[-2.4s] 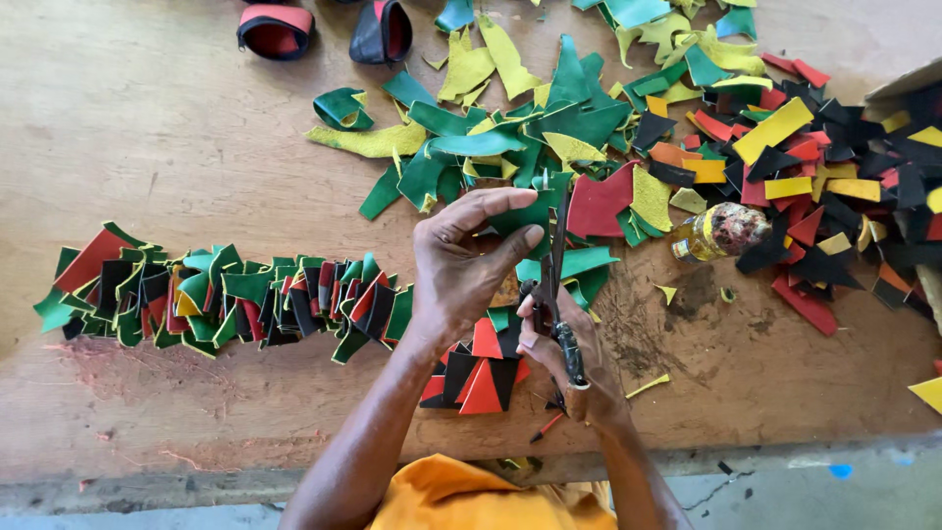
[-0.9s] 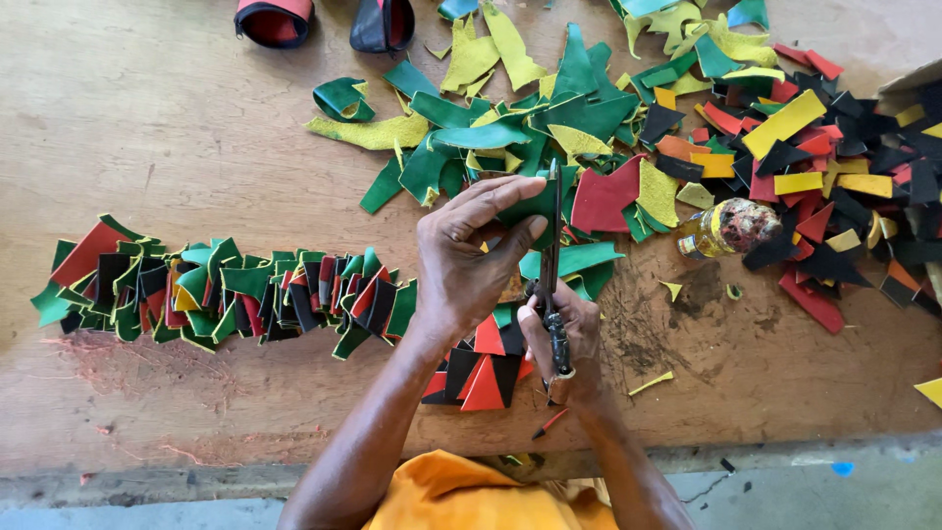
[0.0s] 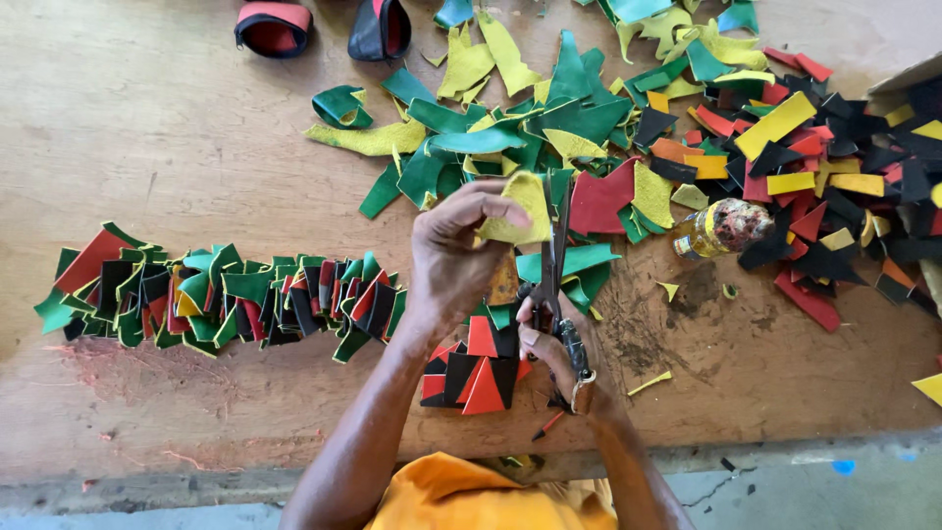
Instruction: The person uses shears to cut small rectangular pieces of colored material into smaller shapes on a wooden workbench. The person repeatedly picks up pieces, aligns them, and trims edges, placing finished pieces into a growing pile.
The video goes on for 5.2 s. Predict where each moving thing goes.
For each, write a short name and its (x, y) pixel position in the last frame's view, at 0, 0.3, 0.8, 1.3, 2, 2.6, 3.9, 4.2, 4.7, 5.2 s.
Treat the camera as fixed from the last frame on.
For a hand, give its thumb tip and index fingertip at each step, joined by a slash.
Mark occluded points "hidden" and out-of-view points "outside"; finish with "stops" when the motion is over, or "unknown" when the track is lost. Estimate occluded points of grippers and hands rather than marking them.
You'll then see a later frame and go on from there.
black-handled metal shears: (552, 291) (553, 288) (554, 284) (556, 285) (644, 237) (644, 252) stops
small green piece with yellow backing: (521, 209) (524, 212) (526, 216) (528, 216) (517, 232) (513, 223) (529, 236) (524, 238) (519, 241) (519, 246)
rusty rectangular metal plate: (503, 283) (503, 283) (503, 283) (503, 283) (503, 283) (503, 283) (502, 237) (501, 240) (492, 243) (489, 248)
left hand: (523, 238)/(534, 210) (542, 238)/(543, 202) (541, 242)/(544, 199) (544, 243)/(546, 199) (513, 232)/(521, 219) (484, 228)/(463, 200) (491, 231)/(478, 212) (497, 236)/(476, 214) (503, 238)/(469, 211) (501, 245)/(484, 216)
right hand: (526, 332)/(527, 317) (524, 334)/(526, 316) (523, 326)/(534, 326) (530, 318)/(535, 322) (624, 266)/(661, 236) (508, 241)/(512, 202) (533, 221)/(535, 207) (527, 223)/(531, 211) (521, 221)/(526, 213) (523, 233)/(529, 204)

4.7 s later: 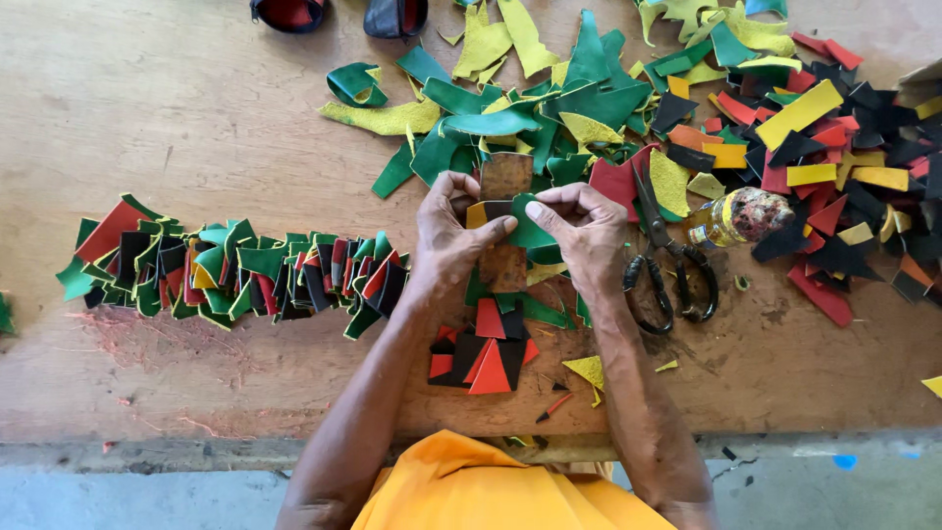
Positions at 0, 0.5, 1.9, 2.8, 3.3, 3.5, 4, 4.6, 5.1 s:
small green piece with yellow backing: (531, 222) (532, 227) (540, 209) (427, 294) (393, 282) stops
yellow and black patch: (489, 216) (488, 218) (481, 217) (410, 289) (395, 290) (388, 290) (373, 290) stops
red and black patch: (499, 319) (499, 319) (499, 319) (499, 319) (499, 319) (499, 319) (499, 319) (535, 326) (544, 280)
left hand: (516, 218)/(481, 190) (514, 225)/(497, 195) (479, 221)/(473, 187) (416, 297)/(405, 270) (384, 288)/(381, 258) (393, 291)/(389, 252) (473, 300)/(465, 280) (504, 251)/(488, 220) (535, 283)/(523, 250)
right hand: (535, 202)/(540, 193) (536, 214)/(543, 185) (546, 219)/(550, 196) (436, 304)/(423, 261) (399, 283)/(381, 244) (401, 283)/(384, 241) (526, 283)/(528, 265) (550, 324)/(551, 290) (571, 281)/(564, 268)

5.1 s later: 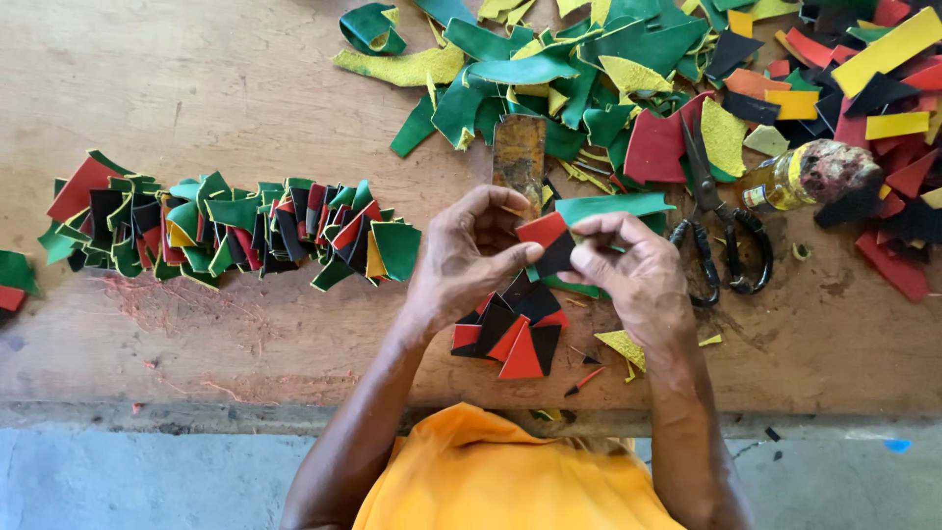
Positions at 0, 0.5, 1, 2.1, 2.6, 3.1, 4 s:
rusty rectangular metal plate: (517, 177) (517, 177) (525, 190) (536, 200) (531, 165) (472, 132) (496, 147)
red and black patch: (548, 244) (537, 202) (521, 187) (521, 204) (516, 172) (470, 144) (490, 157)
left hand: (539, 248)/(528, 210) (518, 191)/(520, 170) (511, 179)/(508, 148) (512, 194)/(512, 162) (509, 168)/(498, 133) (450, 143)/(448, 121) (477, 152)/(470, 130)
right hand: (583, 246)/(577, 231) (562, 190)/(559, 175) (543, 183)/(545, 165) (552, 185)/(557, 161) (630, 157)/(629, 125) (648, 223)/(651, 194) (625, 260)/(633, 229)

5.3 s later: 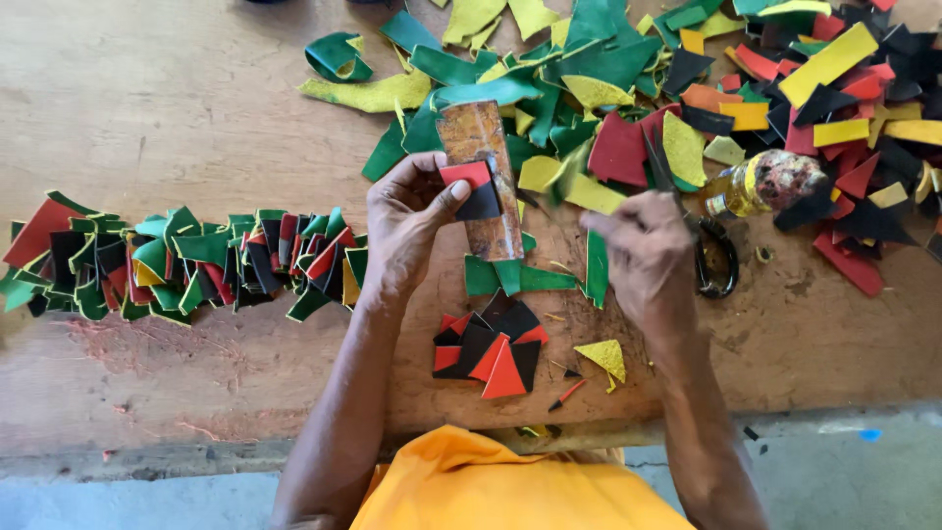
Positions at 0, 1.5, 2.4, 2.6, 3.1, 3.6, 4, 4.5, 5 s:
rusty rectangular metal plate: (481, 181) (481, 184) (483, 188) (482, 188) (482, 181) (489, 176) (488, 178) (484, 178) (509, 204)
red and black patch: (469, 190) (467, 192) (469, 195) (468, 194) (469, 191) (475, 184) (475, 186) (470, 186) (493, 208)
long green strip with yellow backing: (589, 191) (568, 177) (590, 201) (584, 206) (556, 186) (566, 141) (573, 116) (568, 115) (546, 128)
left hand: (462, 186)/(451, 163) (465, 186)/(453, 165) (467, 188)/(457, 168) (465, 187)/(455, 168) (464, 183)/(454, 164) (472, 179)/(460, 160) (470, 181)/(456, 162) (466, 181)/(453, 163) (489, 207)/(484, 189)
right hand: (609, 228)/(595, 214) (543, 204)/(559, 177) (583, 191)/(606, 169) (582, 186)/(610, 186) (552, 220)/(561, 159) (548, 210)/(562, 178) (547, 203)/(556, 157) (561, 184)/(569, 169) (573, 200)/(559, 191)

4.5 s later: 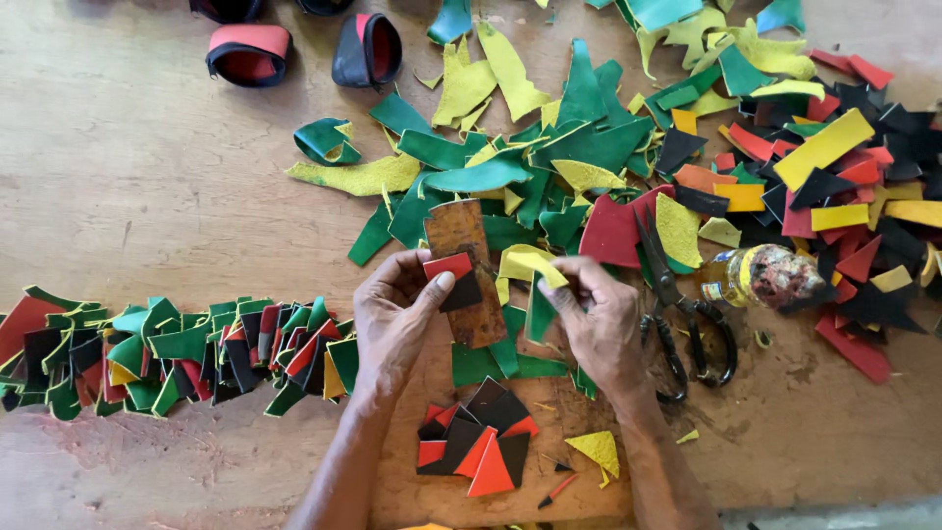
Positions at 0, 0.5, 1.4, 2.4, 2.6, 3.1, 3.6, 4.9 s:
rusty rectangular metal plate: (465, 272) (490, 303) (447, 292) (454, 314) (455, 313) (457, 287) (453, 287) (402, 292)
red and black patch: (452, 281) (474, 308) (434, 299) (439, 318) (439, 315) (442, 292) (438, 294) (387, 297)
long green strip with yellow backing: (536, 275) (529, 304) hidden hidden hidden hidden hidden hidden
narrow green scrap: hidden hidden hidden hidden hidden (505, 268) (476, 288) hidden
left hand: (447, 278)/(434, 258) (470, 307)/(465, 287) (428, 291)/(417, 278) (437, 305)/(429, 299) (437, 302)/(430, 293) (434, 282)/(428, 265) (432, 286)/(423, 264) (396, 274)/(375, 269)
right hand: (542, 283)/(551, 266) (555, 304)/(541, 292) (533, 271)/(533, 251) (483, 185)/(454, 181) (469, 193)/(448, 177) (516, 260)/(512, 237) (485, 281)/(489, 270) (431, 162)/(445, 126)

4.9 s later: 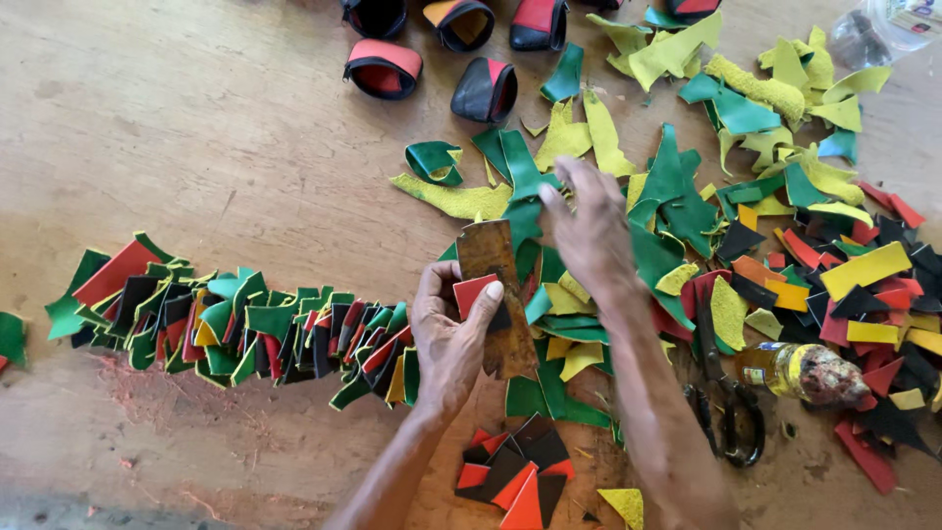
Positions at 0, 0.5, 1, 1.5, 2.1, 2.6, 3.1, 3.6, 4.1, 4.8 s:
rusty rectangular metal plate: (496, 300) (494, 297) (490, 290) (497, 292) (526, 301) (539, 299) (547, 302) (555, 308) (550, 309) (549, 314)
red and black patch: (481, 302) (479, 301) (478, 297) (485, 297) (510, 303) (524, 298) (529, 302) (538, 310) (532, 311) (530, 316)
large notched green scrap with yellow backing: hidden hidden (564, 270) (564, 270) (612, 283) (596, 298) (618, 343) (574, 329) stops
left hand: (496, 283)/(474, 274) (492, 282)/(472, 274) (492, 277)/(470, 270) (501, 281)/(477, 271) (528, 295)/(508, 267) (530, 294)/(527, 264) (534, 303)/(533, 271) (542, 312)/(543, 281) (543, 310)/(536, 276) (554, 315)/(540, 290)
right hand: (538, 190)/(557, 162) (543, 255)/(545, 231) (638, 317)/(616, 297) (585, 324)/(626, 247) (623, 308)/(631, 285) (608, 319)/(615, 305) (618, 326)/(625, 304) (585, 323)/(598, 288) (587, 321)/(598, 292) (587, 327)/(595, 300)

